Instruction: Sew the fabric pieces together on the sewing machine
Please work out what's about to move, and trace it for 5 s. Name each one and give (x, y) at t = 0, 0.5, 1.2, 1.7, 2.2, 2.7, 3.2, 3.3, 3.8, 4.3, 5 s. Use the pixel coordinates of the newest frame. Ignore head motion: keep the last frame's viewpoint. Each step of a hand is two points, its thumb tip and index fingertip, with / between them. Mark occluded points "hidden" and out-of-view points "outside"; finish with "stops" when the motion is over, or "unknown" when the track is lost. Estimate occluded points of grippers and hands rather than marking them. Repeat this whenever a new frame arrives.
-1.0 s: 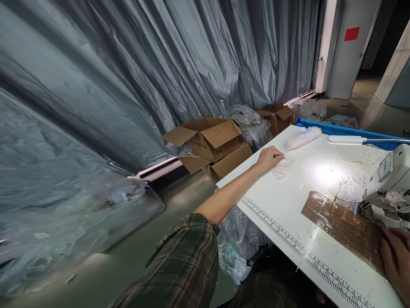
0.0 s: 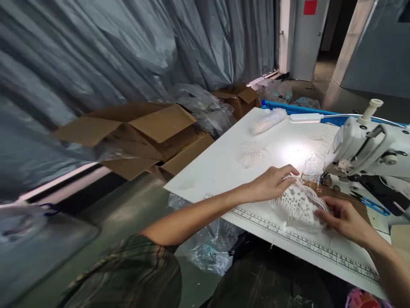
white lace fabric piece: (300, 205) (297, 196) (298, 199) (298, 201) (298, 192) (302, 187) (302, 191) stops
left hand: (295, 179)/(299, 176) (315, 163)/(315, 166) (317, 194)/(316, 197) (317, 192)/(314, 193) (317, 178)/(309, 177) (310, 197)/(307, 198) (316, 190)/(315, 188) (317, 195)/(318, 189) (308, 209)/(313, 203) (314, 196)/(312, 197) (312, 199)/(311, 202)
right hand: (311, 212)/(311, 211) (336, 190)/(333, 194) (334, 190)/(330, 193) (317, 199)/(318, 204) (311, 190)/(320, 198) (332, 193)/(329, 195) (323, 208)/(311, 199) (321, 209)/(310, 202) (336, 200)/(327, 196) (324, 199)/(313, 191) (333, 204)/(321, 202)

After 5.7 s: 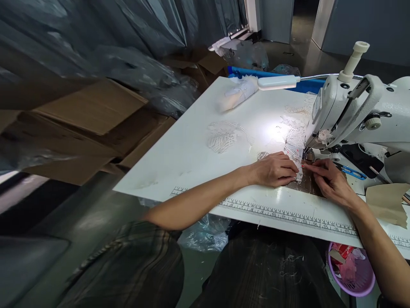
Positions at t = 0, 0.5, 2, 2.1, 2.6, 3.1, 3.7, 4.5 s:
right hand: (313, 176)/(299, 169) (309, 175)/(297, 167) (309, 177)/(296, 169) (309, 177)/(296, 169) (311, 178)/(296, 171) (315, 173)/(302, 162) (310, 183)/(297, 179) (311, 188)/(296, 187)

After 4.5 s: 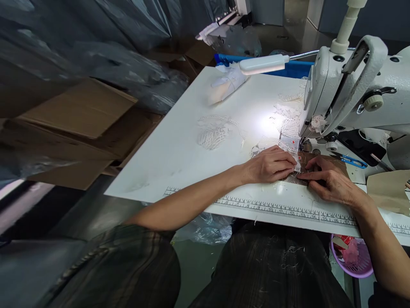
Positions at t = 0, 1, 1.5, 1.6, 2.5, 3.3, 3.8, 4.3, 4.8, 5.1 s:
left hand: (292, 169)/(293, 171) (293, 172)/(293, 162) (294, 154)/(290, 151) (296, 154)/(287, 152) (291, 157)/(288, 156) (296, 164)/(297, 155) (293, 158)/(298, 151) stops
right hand: (309, 180)/(294, 180) (308, 177)/(293, 173) (308, 175)/(294, 173) (307, 176)/(294, 174) (307, 176)/(293, 173) (306, 173)/(294, 167) (305, 170)/(293, 162) stops

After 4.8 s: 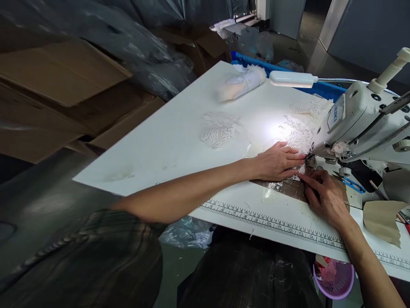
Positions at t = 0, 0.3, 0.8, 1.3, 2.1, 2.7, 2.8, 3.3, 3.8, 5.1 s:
white lace fabric piece: (283, 169) (282, 169) (282, 169) (282, 168) (285, 160) (285, 161) (285, 161) (286, 163) (286, 156) (286, 150)
blue thread snips: (350, 184) (350, 184) (350, 184) (350, 184) (350, 184) (350, 184) (350, 184) (348, 183) (333, 183) (314, 168)
left hand: (297, 171)/(305, 165) (297, 171)/(305, 166) (300, 170)/(300, 172) (298, 167)/(300, 168) (300, 166)/(300, 164) (305, 166)/(300, 168) (304, 167)/(298, 169) (301, 170)/(300, 172) (305, 168)/(306, 157) (302, 161)/(305, 142)
right hand: (307, 185)/(297, 175) (307, 185)/(298, 175) (307, 184)/(298, 175) (306, 183)/(298, 172) (317, 179)/(313, 167) (316, 179)/(314, 172) (316, 179)/(313, 172) (340, 178)/(338, 169) (331, 186)/(329, 185) (310, 167)/(315, 171)

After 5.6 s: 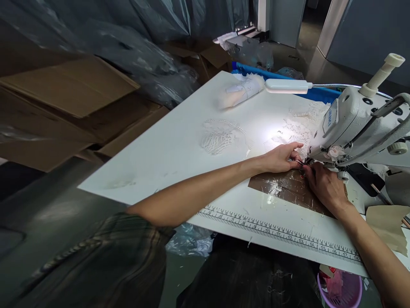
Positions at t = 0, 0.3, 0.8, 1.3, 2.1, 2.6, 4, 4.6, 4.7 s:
blue thread snips: (306, 166) (309, 168) (307, 166) (305, 165) (345, 180) stops
left hand: (301, 165)/(306, 146) (302, 166)/(305, 145) (302, 166)/(307, 146) (300, 166)/(307, 144) (295, 170)/(295, 170) (299, 171)/(298, 174) stops
right hand: (304, 166)/(310, 170) (308, 168)/(313, 171) (306, 165)/(310, 170) (301, 164)/(309, 168) (319, 186)/(313, 179) (307, 186)/(301, 176) (309, 186)/(298, 178) (314, 181)/(303, 172) (313, 182)/(301, 173)

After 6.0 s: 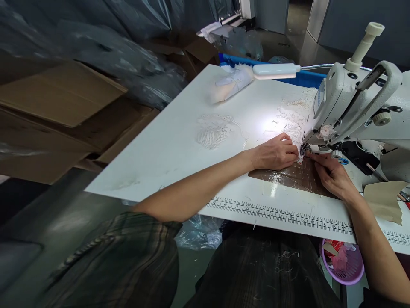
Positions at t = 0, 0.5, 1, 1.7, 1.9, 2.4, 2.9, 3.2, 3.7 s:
white lace fabric piece: (283, 148) (284, 147) (283, 146) (282, 145) (281, 145) (282, 144) (282, 140) (283, 140) (278, 135)
left hand: (297, 157)/(293, 162) (296, 157)/(291, 164) (293, 161)/(293, 164) (293, 162)/(294, 157) (293, 163)/(295, 157) (293, 162)/(296, 156) (295, 157)/(303, 146) (293, 159)/(296, 145) (215, 122)/(217, 123)
right hand: (315, 164)/(303, 155) (309, 168)/(299, 160) (307, 169)/(298, 159) (311, 165)/(305, 156) (317, 157)/(312, 160) (316, 157)/(314, 161) (313, 163)/(311, 160) (312, 167)/(311, 161) (309, 169)/(309, 162)

